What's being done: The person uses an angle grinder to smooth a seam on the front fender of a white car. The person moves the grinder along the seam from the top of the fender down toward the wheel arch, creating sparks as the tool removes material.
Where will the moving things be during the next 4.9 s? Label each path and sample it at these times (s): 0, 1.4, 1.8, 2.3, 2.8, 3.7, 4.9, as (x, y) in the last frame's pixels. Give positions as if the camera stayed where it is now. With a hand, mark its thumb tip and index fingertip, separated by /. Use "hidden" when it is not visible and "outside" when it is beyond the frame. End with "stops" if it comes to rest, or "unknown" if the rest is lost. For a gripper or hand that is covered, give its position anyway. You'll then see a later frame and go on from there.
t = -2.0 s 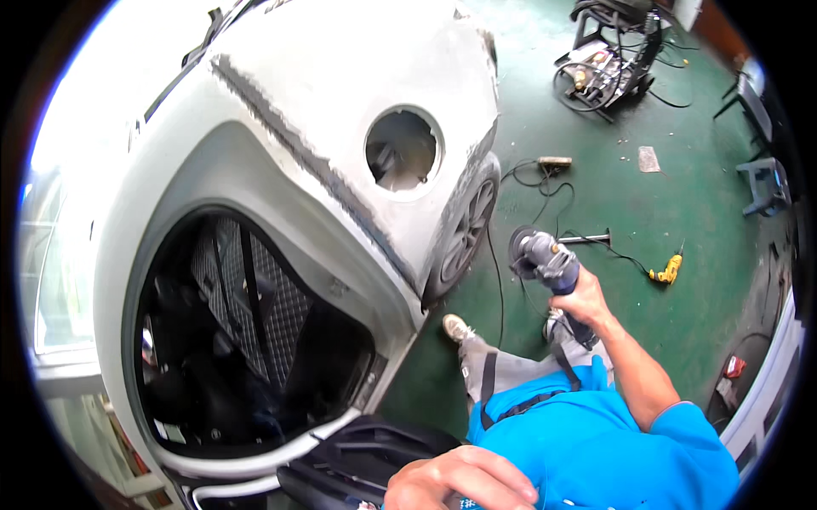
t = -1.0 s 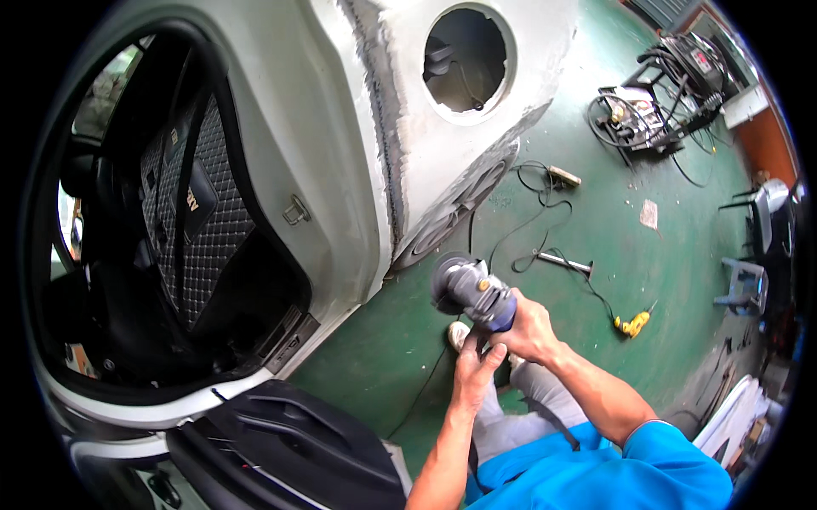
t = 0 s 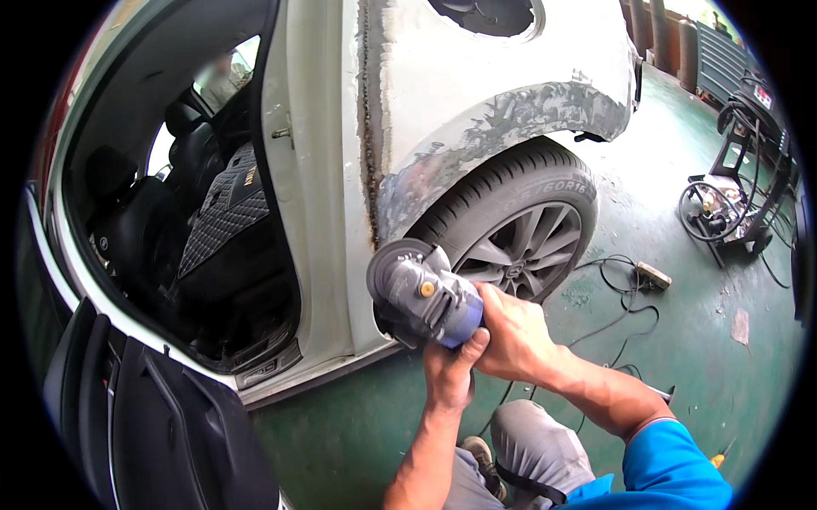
blue and grey angle grinder: (454, 315) (445, 202) (437, 159) (446, 180) (442, 150) (451, 158) (458, 122)
left hand: (483, 334)/(469, 302) (472, 223)/(470, 196) (465, 176)/(471, 159) (477, 180)/(481, 165) (470, 157)/(488, 144) (473, 171)/(491, 143) (475, 118)/(501, 110)
right hand: (472, 338)/(472, 293) (476, 239)/(488, 203) (475, 202)/(487, 172) (488, 209)/(498, 174) (488, 190)/(496, 155) (508, 197)/(502, 155) (500, 171)/(487, 116)

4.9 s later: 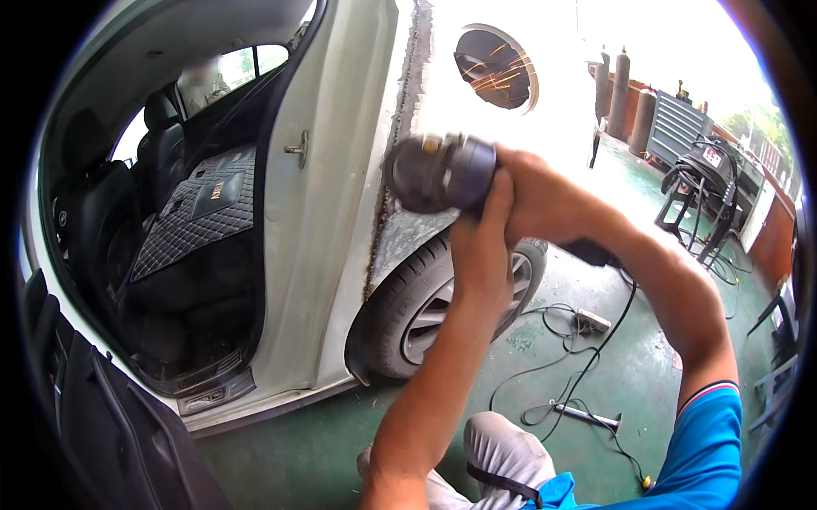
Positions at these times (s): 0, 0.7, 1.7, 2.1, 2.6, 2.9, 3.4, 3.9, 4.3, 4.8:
blue and grey angle grinder: (467, 176) (449, 225) (452, 203) (448, 260) (447, 263) (446, 262) (449, 251) (445, 237) (449, 268) (442, 280)
left hand: (491, 176)/(499, 171) (470, 226)/(486, 207) (479, 199)/(490, 182) (476, 261)/(475, 237) (473, 272)/(469, 246) (473, 270)/(467, 245) (476, 262)/(467, 237) (474, 252)/(469, 233) (477, 271)/(472, 251) (469, 290)/(465, 261)
right hand: (495, 219)/(489, 175) (501, 254)/(498, 222) (496, 223)/(496, 194) (489, 280)/(490, 249) (483, 290)/(487, 260) (483, 289)/(487, 259) (483, 282)/(487, 252) (479, 277)/(482, 246) (479, 292)/(484, 263) (473, 309)/(482, 278)

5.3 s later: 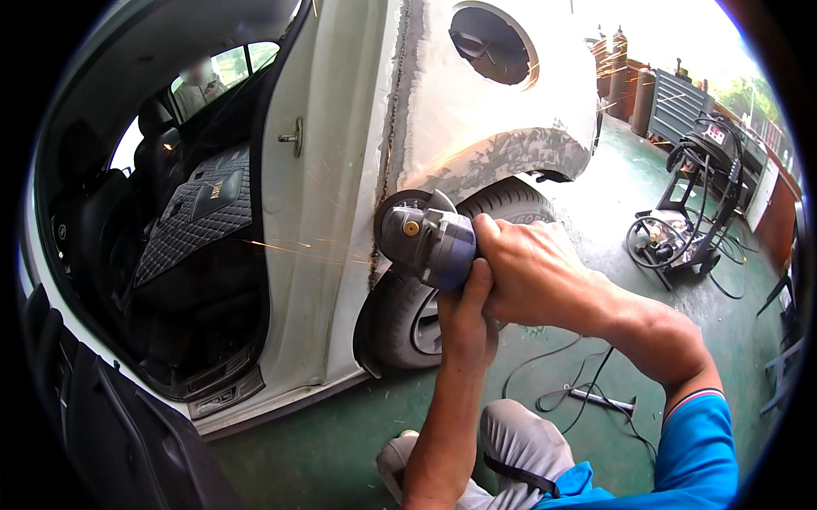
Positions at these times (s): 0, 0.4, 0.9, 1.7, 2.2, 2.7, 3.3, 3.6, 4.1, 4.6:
blue and grey angle grinder: (448, 250) (450, 242) (477, 270) (448, 284) (436, 299) (440, 275) (439, 277) (442, 276) (450, 266) (450, 260)
left hand: (475, 259)/(476, 231) (476, 250)/(477, 220) (504, 285)/(495, 264) (479, 296)/(464, 279) (471, 306)/(458, 288) (471, 292)/(462, 274) (471, 290)/(457, 271) (470, 290)/(459, 270) (479, 283)/(472, 247) (479, 277)/(472, 240)
right hand: (497, 281)/(501, 248) (500, 273)/(504, 238) (490, 307)/(500, 272) (449, 315)/(454, 284) (448, 322)/(458, 293) (452, 309)/(462, 278) (451, 310)/(464, 284) (461, 307)/(472, 281) (488, 293)/(493, 260) (493, 287)/(495, 254)

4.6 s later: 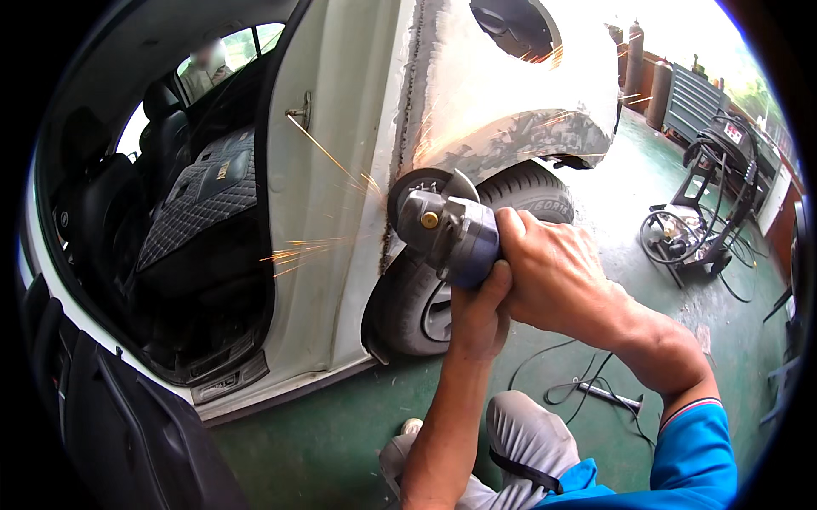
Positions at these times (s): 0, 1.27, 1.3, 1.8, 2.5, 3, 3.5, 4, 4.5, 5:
blue and grey angle grinder: (468, 245) (479, 232) (481, 231) (481, 230) (477, 228) (476, 261) (464, 266) (446, 284) (455, 283) (452, 271)
left hand: (500, 264)/(492, 223) (518, 242)/(500, 214) (519, 242)/(500, 213) (519, 239)/(506, 218) (507, 238)/(501, 207) (510, 272)/(506, 243) (500, 282)/(487, 256) (478, 295)/(459, 264) (487, 295)/(471, 269) (484, 287)/(467, 263)
right hand: (513, 275)/(517, 240) (510, 268)/(519, 236) (510, 268)/(519, 236) (507, 266)/(514, 237) (513, 263)/(524, 233) (507, 299)/(519, 261) (478, 300)/(490, 268) (476, 311)/(483, 279) (473, 314)/(485, 282) (471, 304)/(483, 277)

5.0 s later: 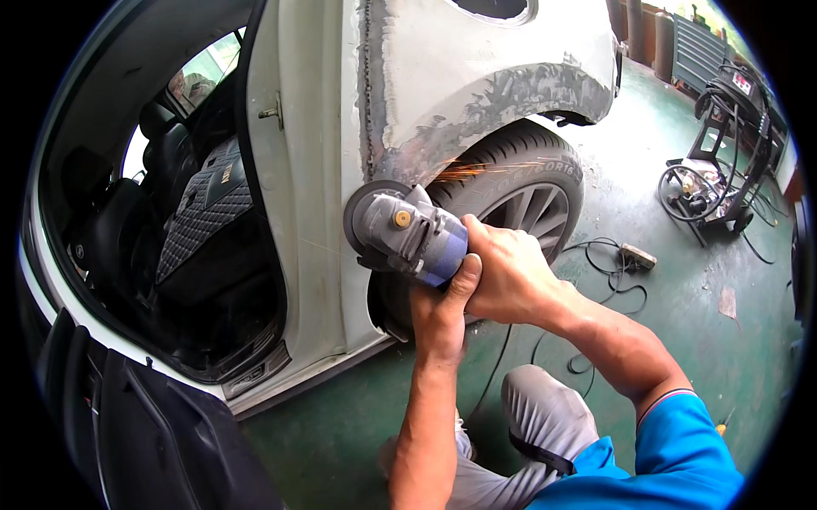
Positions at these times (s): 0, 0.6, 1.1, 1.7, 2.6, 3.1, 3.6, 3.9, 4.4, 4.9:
blue and grey angle grinder: (439, 249) (467, 280) (440, 302) (436, 294) (435, 296) (436, 289) (443, 271) (446, 266) (453, 279) (437, 300)
left hand: (470, 264)/(456, 239) (497, 295)/(486, 273) (467, 325)/(460, 300) (461, 319)/(459, 292) (459, 318)/(456, 296) (462, 307)/(459, 284) (470, 302)/(468, 259) (471, 299)/(469, 253) (473, 310)/(475, 274) (460, 323)/(460, 299)
right hand: (464, 282)/(474, 252) (478, 318)/(493, 282) (439, 333)/(456, 299) (436, 320)/(449, 282) (437, 322)/(450, 282) (440, 317)/(459, 283) (460, 305)/(476, 267) (465, 301)/(476, 258) (466, 316)/(480, 278) (442, 327)/(458, 296)

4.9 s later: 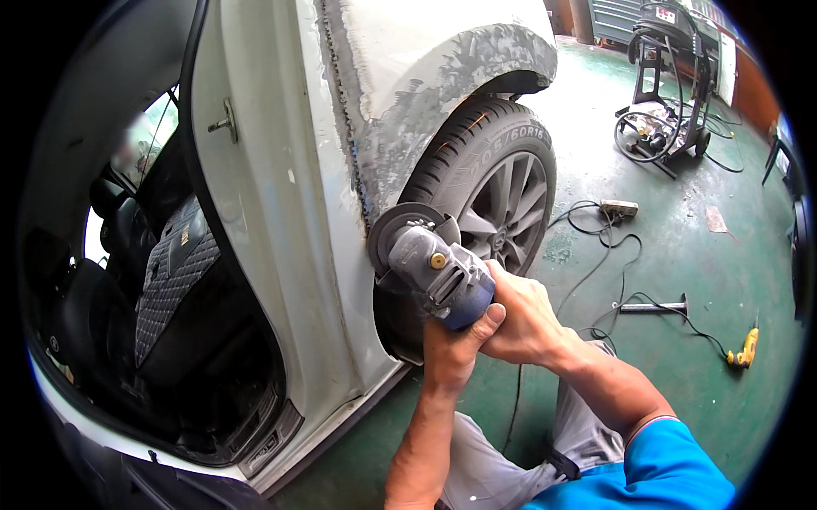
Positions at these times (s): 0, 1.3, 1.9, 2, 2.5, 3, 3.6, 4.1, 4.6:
blue and grey angle grinder: (460, 292) (457, 297) (441, 290) (448, 317) (441, 310) (440, 320) (434, 319) (436, 320) (437, 301)
left hand: (499, 306)/(485, 283) (496, 306)/(483, 284) (484, 308)/(473, 289) (484, 326)/(469, 303) (479, 326)/(470, 312) (476, 330)/(460, 314) (471, 334)/(455, 315) (473, 326)/(459, 312) (474, 321)/(456, 301)
right hand: (473, 322)/(480, 282) (472, 324)/(484, 287) (460, 324)/(466, 285) (460, 339)/(464, 304) (447, 338)/(462, 309) (442, 342)/(453, 313) (436, 347)/(446, 317) (437, 342)/(444, 312) (433, 335)/(437, 299)

